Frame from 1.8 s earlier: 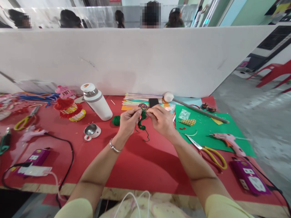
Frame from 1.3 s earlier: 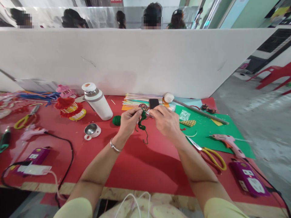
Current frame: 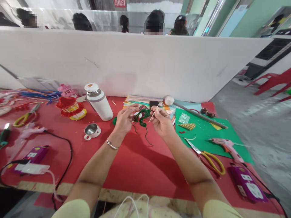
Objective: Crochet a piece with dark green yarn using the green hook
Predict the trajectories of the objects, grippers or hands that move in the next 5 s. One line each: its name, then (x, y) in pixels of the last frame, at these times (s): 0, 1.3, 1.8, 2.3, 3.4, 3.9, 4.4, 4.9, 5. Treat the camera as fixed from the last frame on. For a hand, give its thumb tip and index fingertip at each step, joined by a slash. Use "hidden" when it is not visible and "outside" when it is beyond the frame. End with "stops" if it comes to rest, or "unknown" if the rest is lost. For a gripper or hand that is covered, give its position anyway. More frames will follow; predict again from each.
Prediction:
dark green crochet piece: (143, 116) (141, 116) (138, 119) (143, 121) (146, 116) stops
green crochet hook: (154, 113) (152, 111) (153, 108) (153, 113) (165, 118) (164, 121) stops
left hand: (138, 108)/(138, 110) (139, 109)/(139, 109) (137, 109)/(137, 109) (143, 115)/(146, 114) stops
right hand: (154, 110)/(152, 112) (151, 113)/(151, 107) (148, 117)/(144, 117) (152, 110)/(149, 113) (155, 111)/(152, 117) (153, 113)/(150, 119) stops

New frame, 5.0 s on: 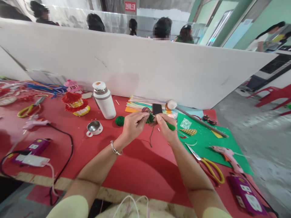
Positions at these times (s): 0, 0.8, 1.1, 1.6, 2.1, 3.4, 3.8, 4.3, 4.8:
dark green crochet piece: (151, 119) (151, 121) (151, 121) (151, 119) (147, 119) (160, 119) (156, 120) (152, 122) (153, 122)
green crochet hook: (168, 124) (168, 123) (167, 124) (168, 126) (164, 131) (179, 116) (174, 120) (171, 123) (172, 122)
left hand: (148, 117)/(151, 117) (150, 118)/(150, 120) (150, 118)/(148, 120) (147, 116)/(149, 113) (144, 118)/(147, 113) (150, 129)/(151, 131) (149, 122)/(152, 116) (149, 117)/(148, 116) (141, 111)/(148, 108)
right hand: (158, 116)/(153, 122) (156, 116)/(154, 123) (155, 117)/(153, 123) (157, 117)/(152, 123) (155, 121)/(149, 124) (169, 108)/(168, 113) (163, 112)/(162, 120) (161, 115)/(159, 122) (162, 114)/(159, 121)

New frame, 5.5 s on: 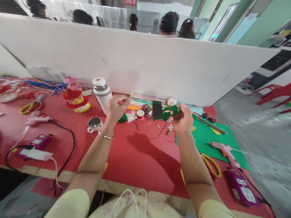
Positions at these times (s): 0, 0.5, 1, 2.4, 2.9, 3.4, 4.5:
dark green crochet piece: (167, 113) (157, 117) (160, 113) (160, 115) (161, 114) (161, 114) (159, 115)
green crochet hook: (179, 110) (176, 116) (180, 113) (179, 114) (180, 113) (180, 113) (176, 114)
left hand: (129, 99)/(130, 101) (130, 84)/(129, 87) (122, 109)/(126, 105) unknown
right hand: (181, 104)/(177, 109) (165, 107)/(164, 113) (171, 104)/(168, 110) (170, 105)/(168, 111) (170, 105)/(168, 110) (171, 105)/(169, 110) (165, 106)/(164, 112)

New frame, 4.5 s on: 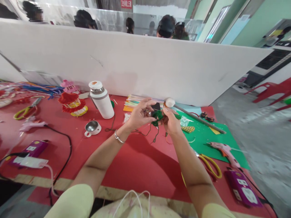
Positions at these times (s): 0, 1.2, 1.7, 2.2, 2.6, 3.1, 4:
dark green crochet piece: (157, 117) (155, 119) (156, 116) (152, 117) stops
green crochet hook: (174, 116) (174, 117) (175, 117) (165, 124) (169, 124) (168, 124) (162, 124)
left hand: (156, 120)/(156, 104) (151, 113)/(153, 112) (152, 107)/(154, 100) (154, 112)/(147, 95) (154, 113)/(145, 93) (153, 111)/(146, 94) (152, 111)/(148, 95)
right hand: (163, 108)/(162, 114) (162, 110)/(161, 117) (165, 108)/(163, 115) (156, 119)/(156, 116) (160, 116)/(155, 121) (160, 117)/(154, 118) (153, 119)/(153, 113)

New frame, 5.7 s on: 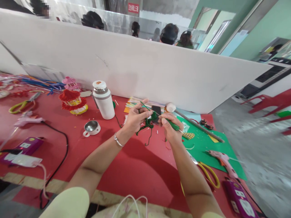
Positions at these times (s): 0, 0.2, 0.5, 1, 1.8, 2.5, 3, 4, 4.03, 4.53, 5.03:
dark green crochet piece: (150, 121) (151, 120) (151, 120) (151, 120) (153, 120) (151, 121) (153, 120) (144, 125) (144, 125) (139, 126) (149, 126)
green crochet hook: hidden (172, 124) (173, 123) (172, 127) (173, 126) (169, 126) (165, 128) (164, 126) (164, 126) (165, 128) (167, 122)
left hand: (154, 112)/(149, 98) (154, 113)/(148, 97) (155, 114)/(149, 99) (155, 115)/(149, 98) (155, 116)/(150, 99) (154, 114)/(150, 99) (157, 115)/(151, 99) (150, 118)/(153, 104) (150, 118)/(153, 104) (146, 120)/(153, 108) (154, 119)/(156, 108)

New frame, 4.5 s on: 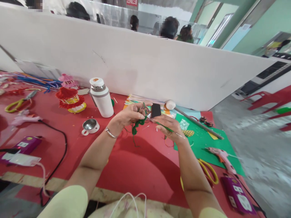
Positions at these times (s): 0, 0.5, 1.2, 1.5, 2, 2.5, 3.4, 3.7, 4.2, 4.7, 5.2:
dark green crochet piece: (138, 124) (148, 124) (151, 116) (153, 112) (148, 118) (148, 120) (151, 119) stops
green crochet hook: (164, 127) (166, 120) (166, 121) (163, 123) (163, 116) (164, 118) (163, 106) (164, 106) (164, 107) (164, 108) (166, 110)
left hand: (145, 118)/(152, 106) (153, 117)/(155, 106) (154, 115)/(152, 100) (154, 115)/(153, 100) (150, 115)/(153, 105) (151, 114)/(153, 104) (153, 111)/(151, 111) (153, 112)/(150, 111) (154, 112)/(151, 111) (155, 113)/(152, 112) (156, 113)/(153, 113)
right hand: (156, 128)/(151, 121) (164, 115)/(153, 120) (163, 114)/(156, 116) (162, 116)/(156, 116) (165, 111)/(158, 114) (164, 111)/(156, 118) (157, 117)/(156, 115) stops

